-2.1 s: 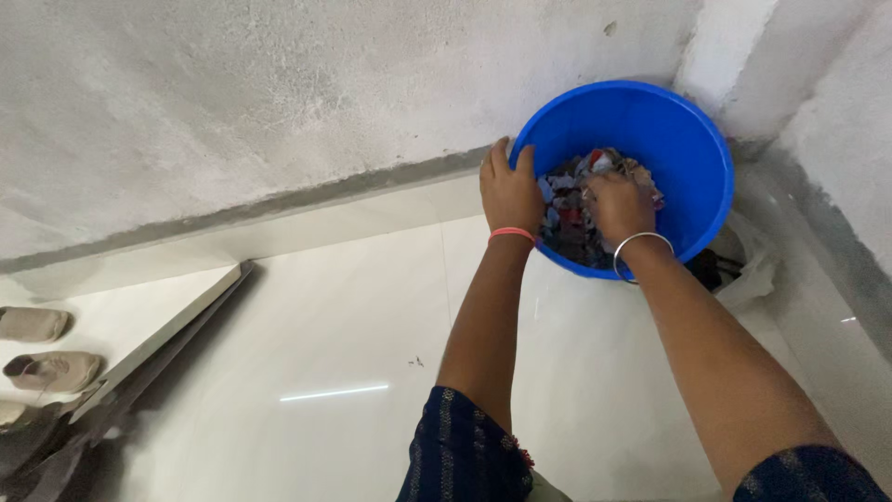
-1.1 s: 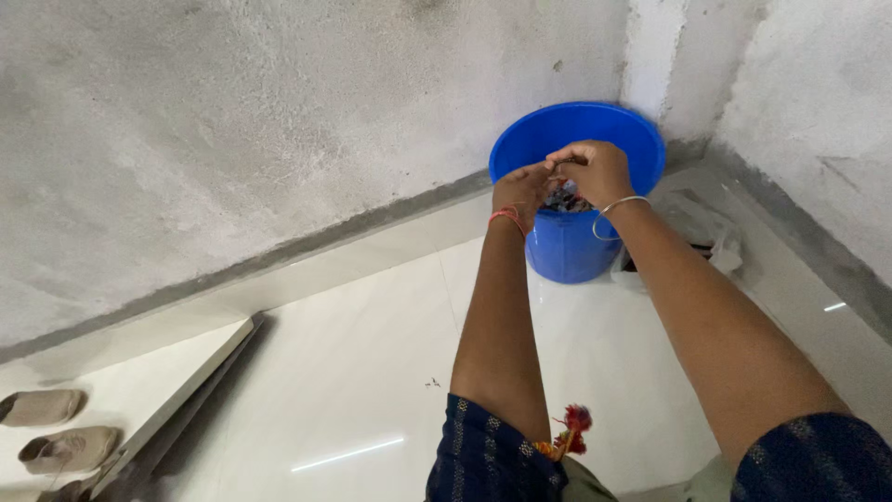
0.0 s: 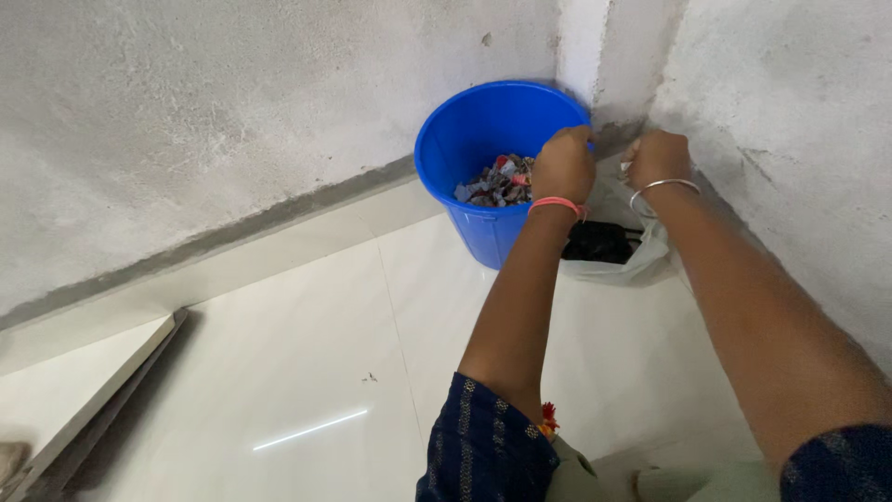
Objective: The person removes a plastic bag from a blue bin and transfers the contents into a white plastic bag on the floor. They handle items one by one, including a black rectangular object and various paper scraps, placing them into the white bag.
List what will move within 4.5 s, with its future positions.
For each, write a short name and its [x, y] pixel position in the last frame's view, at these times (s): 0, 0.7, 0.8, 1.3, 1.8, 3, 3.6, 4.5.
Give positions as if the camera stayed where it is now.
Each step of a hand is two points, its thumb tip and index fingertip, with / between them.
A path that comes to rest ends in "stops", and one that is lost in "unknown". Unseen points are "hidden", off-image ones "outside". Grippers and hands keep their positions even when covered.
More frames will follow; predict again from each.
blue plastic bin: [503, 165] [503, 165] [503, 165] [538, 161] [522, 180] [523, 165] stops
white and brown paper scrap: hidden hidden hidden hidden hidden [532, 166] [542, 148] hidden
left hand: [579, 148]/[591, 136] [515, 156]/[517, 140] [512, 158]/[510, 142] [510, 181]/[515, 161] [517, 213]/[521, 203] [531, 180]/[532, 169] [531, 149]/[531, 147] [635, 223]/[637, 214]
right hand: [631, 160]/[631, 160] [593, 107]/[583, 108] [538, 145]/[532, 145] [517, 210]/[516, 176] [506, 229]/[492, 213] [542, 177]/[539, 171] [538, 146]/[541, 138] [634, 193]/[645, 187]

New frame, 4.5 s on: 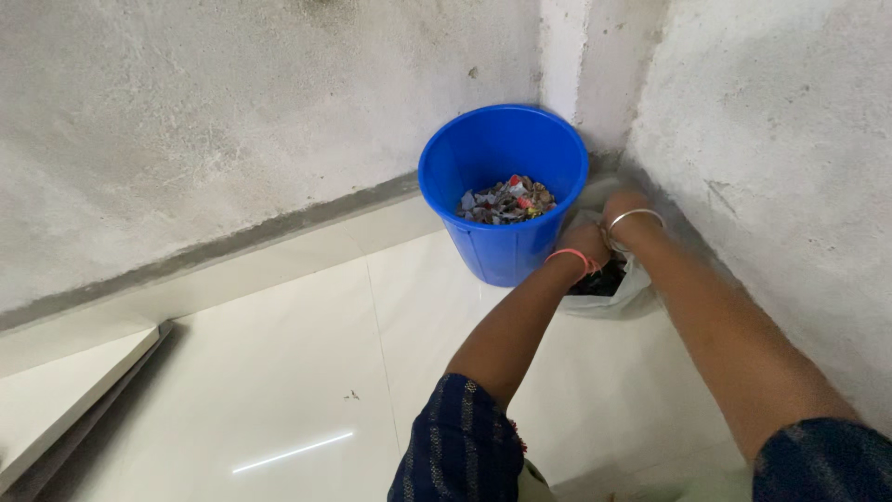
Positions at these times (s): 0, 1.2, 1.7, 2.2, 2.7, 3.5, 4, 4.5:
blue plastic bin: [503, 185] [519, 188] [508, 205] stops
left hand: [605, 246]/[607, 238] [521, 250]/[516, 256] [511, 273]/[502, 283] [507, 256]/[505, 256] [525, 214]/[517, 203] [520, 200]/[516, 194] [515, 188]/[511, 188] [520, 191]/[520, 194]
right hand: [605, 218]/[615, 213] [516, 230]/[510, 205] [527, 247]/[523, 244] [527, 226]/[527, 224] [529, 211]/[529, 211] [522, 202]/[518, 188] [530, 187]/[525, 180] [522, 197]/[520, 186]

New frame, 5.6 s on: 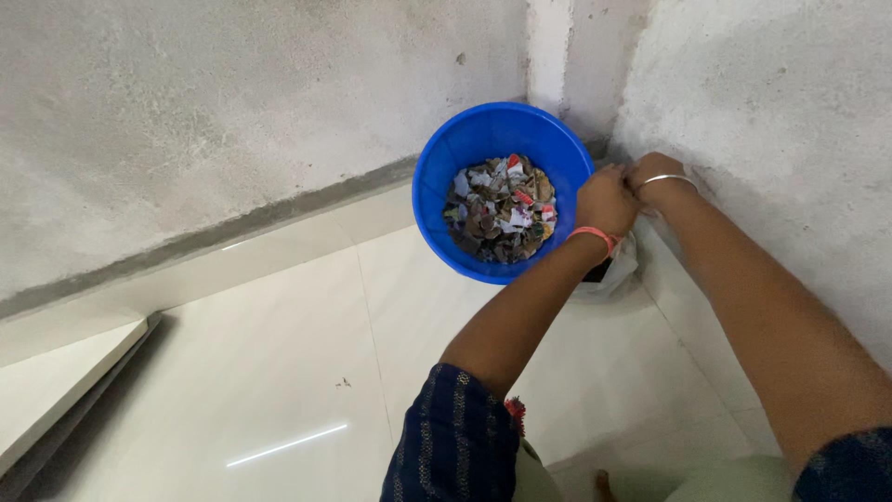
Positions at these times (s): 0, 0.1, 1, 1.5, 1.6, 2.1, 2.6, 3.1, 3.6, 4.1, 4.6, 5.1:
flat white paper scrap: hidden hidden hidden [511, 181] [515, 170] [603, 139] [602, 200] hidden hidden hidden hidden hidden
left hand: [629, 185]/[631, 177] [613, 177]/[617, 159] [511, 199]/[506, 206] [508, 183]/[510, 182] [517, 179]/[514, 178] [588, 177]/[587, 146] [636, 236]/[632, 229] [604, 196]/[607, 188] [499, 206]/[490, 198] [505, 203]/[500, 194] [492, 177]/[486, 167] [492, 166]/[488, 168]
right hand: [630, 183]/[638, 182] [623, 163]/[625, 161] [512, 227]/[508, 213] [516, 191]/[511, 168] [520, 182]/[511, 162] [598, 143]/[598, 139] [612, 202]/[606, 191] [599, 149]/[595, 149] [536, 211]/[536, 201] [530, 220]/[531, 210] [507, 170]/[523, 173] [515, 178]/[514, 171]

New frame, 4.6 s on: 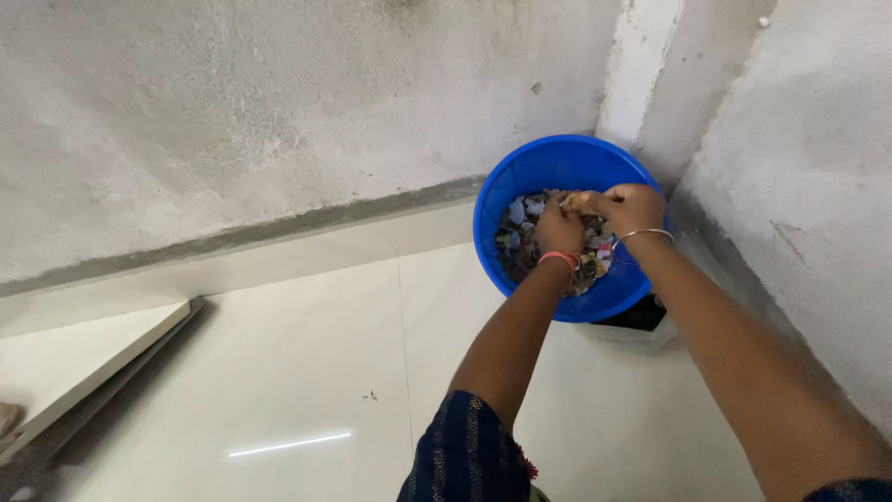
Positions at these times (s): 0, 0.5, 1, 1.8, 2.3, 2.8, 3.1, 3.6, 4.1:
tan and white paper scrap: [577, 202] [586, 203] [641, 198] hidden hidden hidden hidden hidden hidden
brownish paper scrap: hidden hidden hidden hidden hidden hidden hidden [601, 210] [705, 181]
left hand: [571, 205]/[564, 193] [577, 194]/[572, 195] [622, 194]/[624, 184] [703, 244]/[723, 217] [587, 216]/[589, 198] [583, 242]/[574, 238] [579, 244]/[570, 245] [597, 215]/[592, 208] [687, 193]/[690, 204]
right hand: [588, 199]/[603, 204] [599, 209]/[597, 201] [643, 199]/[636, 179] [686, 239]/[684, 228] [633, 192]/[628, 196] [589, 272]/[587, 264] [598, 247]/[593, 243] [608, 224]/[600, 203] [692, 187]/[697, 177]

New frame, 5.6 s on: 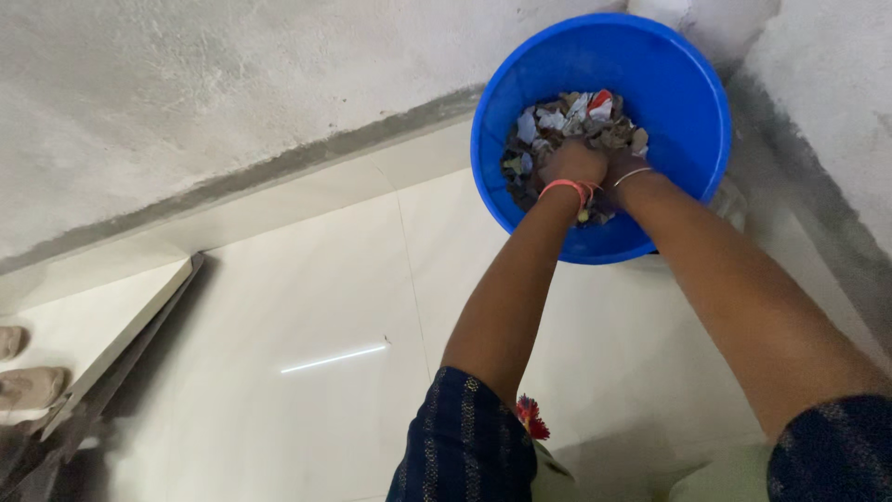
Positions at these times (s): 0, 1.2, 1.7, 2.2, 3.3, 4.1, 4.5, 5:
white plastic bag with dark contents: [725, 209] [725, 209] [725, 209] [725, 209] [671, 233] [698, 301] [675, 292] [687, 274]
left hand: [600, 146]/[588, 147] [697, 92]/[690, 78] [775, 164]/[777, 142] [755, 159]/[769, 132] [611, 300]/[616, 290] [664, 297]/[645, 272] [619, 290]/[626, 273] [596, 272]/[589, 247]
right hand: [586, 174]/[583, 160] [717, 89]/[714, 76] [756, 129]/[756, 122] [740, 116]/[732, 104] [660, 271]/[664, 252] [757, 276]/[761, 277] [637, 295]/[636, 281] [675, 278]/[680, 256]

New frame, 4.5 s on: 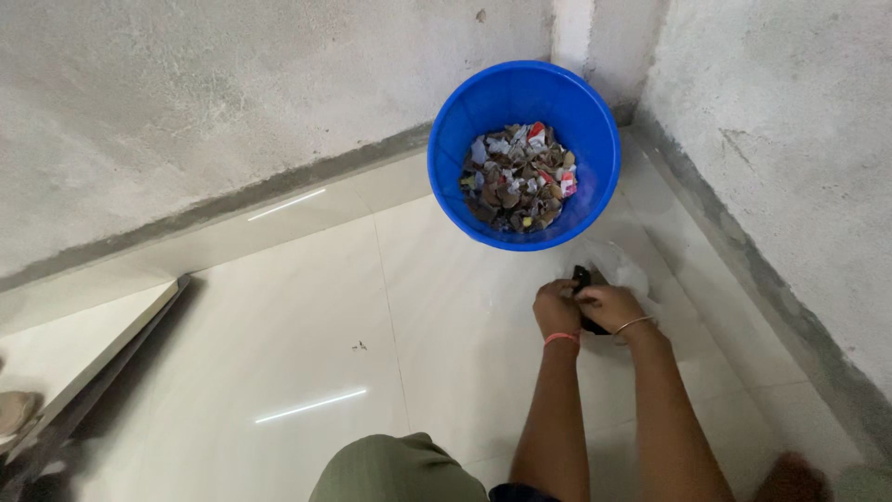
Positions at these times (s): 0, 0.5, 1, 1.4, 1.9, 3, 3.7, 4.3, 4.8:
white plastic bag with dark contents: [608, 294] [618, 279] [607, 289] [595, 299] [582, 305] [621, 245] [587, 262] stops
left hand: [567, 299]/[572, 284] [548, 285]/[541, 263] [535, 287]/[530, 299] [507, 291]/[517, 278] [549, 306]/[539, 286] [577, 282]/[572, 243] [596, 279]/[597, 270] [470, 192]/[466, 180] [496, 178]/[499, 174]
right hand: [584, 304]/[584, 292] [614, 287]/[618, 268] [675, 268]/[679, 266] [690, 280]/[687, 276] [619, 272]/[631, 273] [627, 257]/[636, 234] [645, 204]/[638, 197] [515, 151]/[513, 147] [508, 198]/[507, 182]

